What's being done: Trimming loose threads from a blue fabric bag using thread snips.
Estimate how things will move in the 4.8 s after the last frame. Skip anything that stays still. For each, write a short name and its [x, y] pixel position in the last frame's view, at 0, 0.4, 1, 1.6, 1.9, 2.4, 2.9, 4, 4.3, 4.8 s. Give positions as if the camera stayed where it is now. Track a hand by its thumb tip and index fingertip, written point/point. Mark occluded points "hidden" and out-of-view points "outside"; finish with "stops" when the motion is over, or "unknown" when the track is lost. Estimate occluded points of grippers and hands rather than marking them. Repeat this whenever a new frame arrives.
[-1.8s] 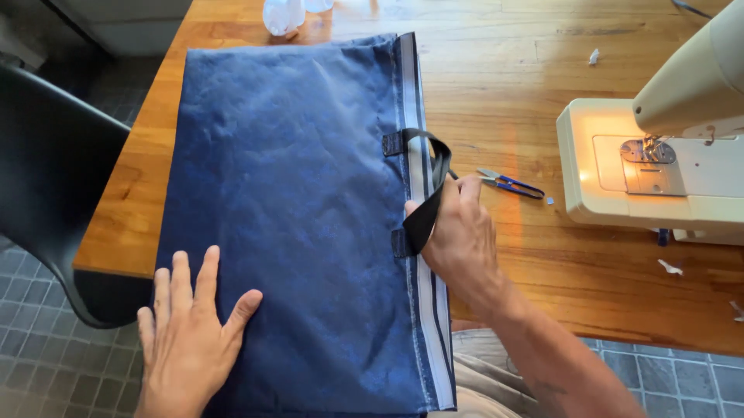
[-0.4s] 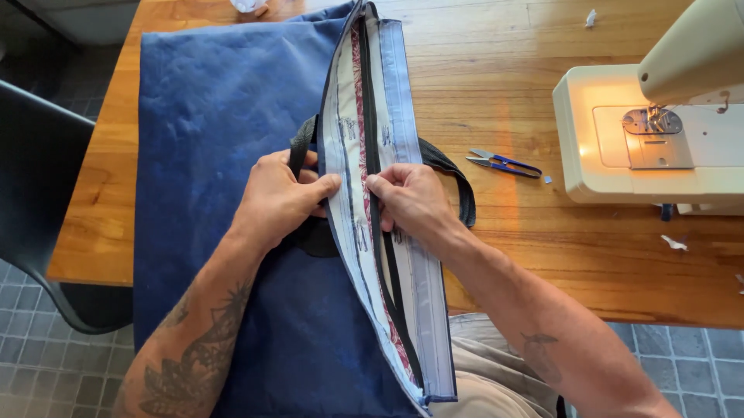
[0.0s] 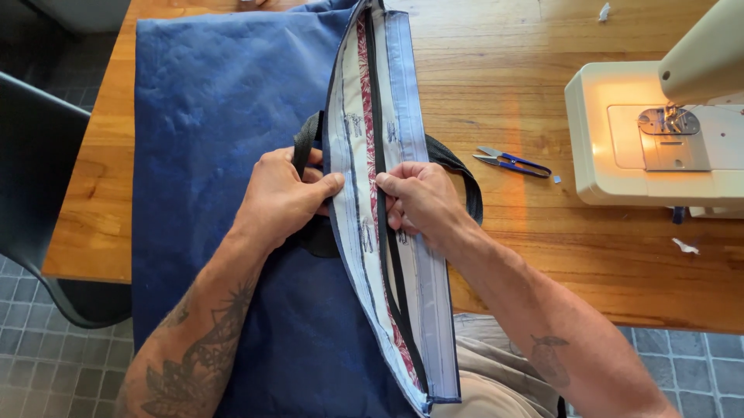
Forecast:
blue fabric bag: [279, 215] [284, 217] [286, 221] [280, 213] [282, 213] [235, 214] [197, 199] [190, 208] [209, 217] [204, 214]
blue-handled thread snips: [513, 163] [513, 163] [513, 163] [513, 163] [513, 163] [513, 163] [513, 163] [513, 163] [513, 163] [497, 159]
left hand: [345, 180]/[331, 168] [340, 176]/[328, 170] [404, 197]/[364, 171] [394, 204]/[352, 139] [398, 193]/[356, 143] [333, 267]/[329, 220] [242, 309]/[242, 286] [402, 281]/[405, 251] [422, 214]/[407, 184] [381, 211]/[385, 207]
right hand: [380, 179]/[378, 189] [396, 178]/[403, 182] [416, 211]/[439, 207] [406, 123]/[404, 123] [469, 92]/[483, 89] [458, 140]/[466, 128] [409, 150]/[411, 150] [406, 154]/[415, 148] [404, 168]/[420, 178] [493, 183]/[506, 168]

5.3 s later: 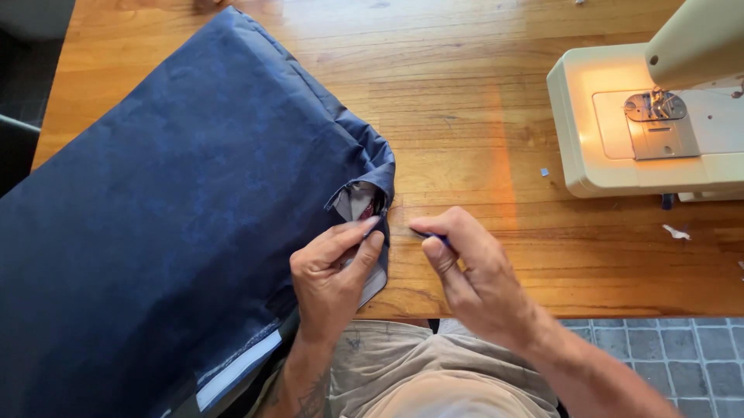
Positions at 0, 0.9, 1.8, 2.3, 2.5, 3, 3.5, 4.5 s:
blue fabric bag: [180, 221] [184, 213] [202, 205] [202, 207] [200, 209] [196, 220] [184, 233] [185, 218]
blue-handled thread snips: [435, 238] [422, 222] [452, 226] [445, 225] [447, 223] [454, 214] [429, 217] [450, 169]
left hand: [378, 236]/[377, 222] [377, 239]/[374, 224] [410, 258]/[427, 235] [410, 259]/[426, 237] [411, 258]/[426, 237] [381, 207]/[378, 167] [369, 191]/[377, 215] [374, 202]/[378, 211]
right hand: [429, 245]/[412, 227] [418, 230]/[417, 226] [452, 233]/[455, 227] [445, 229]/[451, 229] [451, 227]/[452, 223] [451, 219]/[453, 209] [418, 217]/[420, 193] [411, 175]/[407, 170]

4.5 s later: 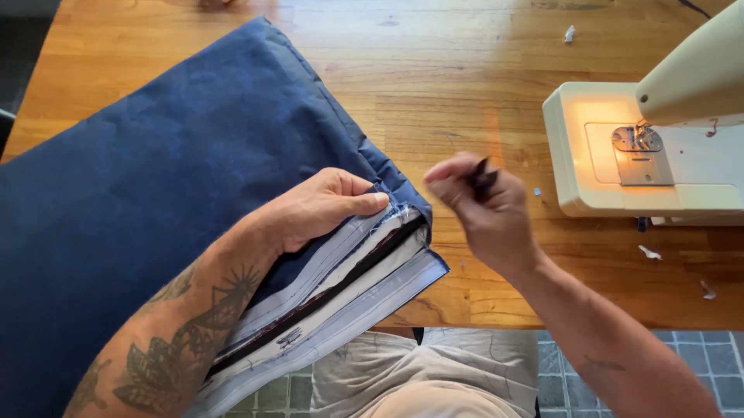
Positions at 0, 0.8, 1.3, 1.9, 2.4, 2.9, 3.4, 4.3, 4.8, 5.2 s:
blue fabric bag: [192, 215] [195, 212] [190, 217] [154, 265] [157, 261] [166, 238] [171, 235] [173, 234] [176, 234] [170, 241]
blue-handled thread snips: [481, 180] [515, 176] [449, 220] [447, 186] [450, 169] [421, 200] [417, 202] [456, 184] [441, 183] [485, 139]
left hand: [384, 209]/[387, 219] [389, 209]/[386, 220] [389, 205]/[410, 177] [404, 200]/[399, 205] [391, 183]/[390, 182] [393, 185]/[391, 183] [393, 186]/[390, 185] [394, 183]/[392, 179] [395, 195]/[393, 182] [408, 226]/[402, 183]
right hand: [425, 185]/[424, 180] [457, 170]/[459, 164] [450, 230]/[452, 223] [445, 201]/[451, 193] [449, 184]/[441, 157] [425, 207]/[422, 192] [421, 207]/[416, 191] [413, 214]/[423, 163] [404, 196]/[405, 192] [488, 140]/[483, 121]

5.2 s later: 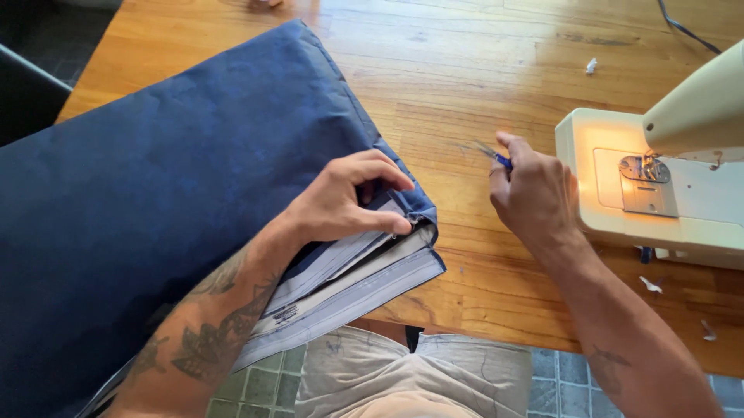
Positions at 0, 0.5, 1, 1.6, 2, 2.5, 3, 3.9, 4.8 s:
blue fabric bag: [192, 209] [191, 242] [196, 238] [192, 213] [205, 205] [206, 204] [205, 207] [206, 209] [219, 210]
blue-handled thread snips: [498, 157] [442, 220] [458, 196] [455, 200] [445, 215] [436, 212] [429, 220] [451, 219] [453, 203]
left hand: [411, 226]/[412, 186] [400, 224]/[408, 199] [420, 222]/[416, 213] [410, 219]/[410, 211] [410, 220]/[410, 212] [406, 212]/[411, 212] [409, 215]/[412, 211] [412, 235]/[413, 220] [407, 221]/[415, 224]
right hand: [501, 158]/[497, 139] [443, 227]/[421, 211] [428, 211]/[430, 220] [454, 206]/[449, 195] [451, 219]/[455, 213] [440, 214]/[445, 209] [437, 218]/[445, 217] [421, 245]/[423, 211] [453, 210]/[442, 186]

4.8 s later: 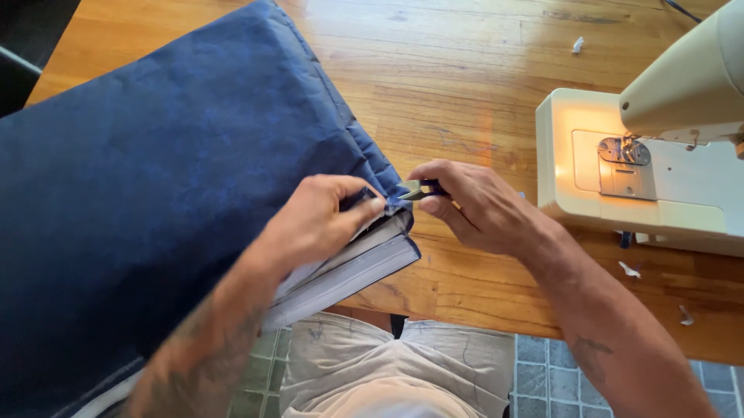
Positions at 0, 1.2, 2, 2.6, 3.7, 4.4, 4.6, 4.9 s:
blue fabric bag: [180, 197] [179, 200] [168, 200] [155, 227] [170, 202] [179, 198] stops
blue-handled thread snips: [423, 189] [400, 204] [396, 200] [398, 200] [411, 181] [405, 196] [403, 197] [397, 200]
right hand: [422, 196]/[412, 171] [400, 204]/[407, 200] [395, 207]/[402, 193] [403, 205]/[410, 199] [418, 177]/[396, 179] [400, 211]/[396, 186] stops

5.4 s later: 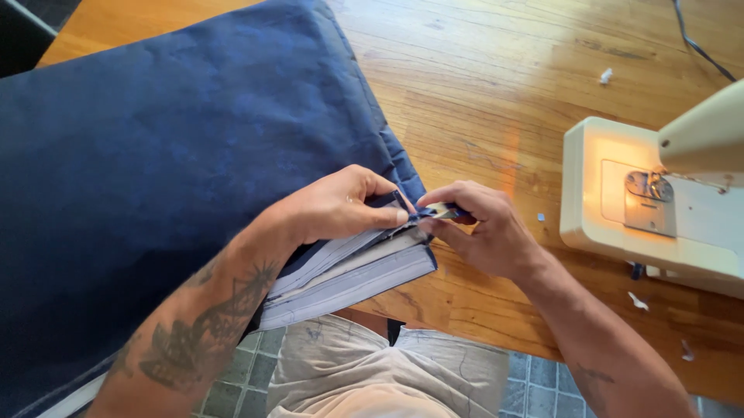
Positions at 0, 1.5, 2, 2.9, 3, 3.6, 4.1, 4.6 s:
blue fabric bag: [198, 183] [231, 183] [234, 181] [217, 179] [216, 180] [203, 183] stops
blue-handled thread snips: [448, 211] [473, 264] [446, 269] [465, 236] [450, 224] [434, 209] [424, 217] [445, 195]
left hand: [408, 222]/[408, 224] [409, 237]/[411, 253] [396, 245]/[414, 238] [404, 216]/[401, 229] [400, 213]/[399, 227] [391, 204]/[389, 227] [400, 205]/[393, 230] [402, 205]/[374, 232]
right hand: [418, 226]/[420, 204] [445, 243]/[466, 238] [431, 229]/[431, 228] [433, 215]/[431, 214] [426, 232]/[430, 207] [431, 222]/[430, 199] [423, 225]/[426, 210] [442, 206]/[443, 192]

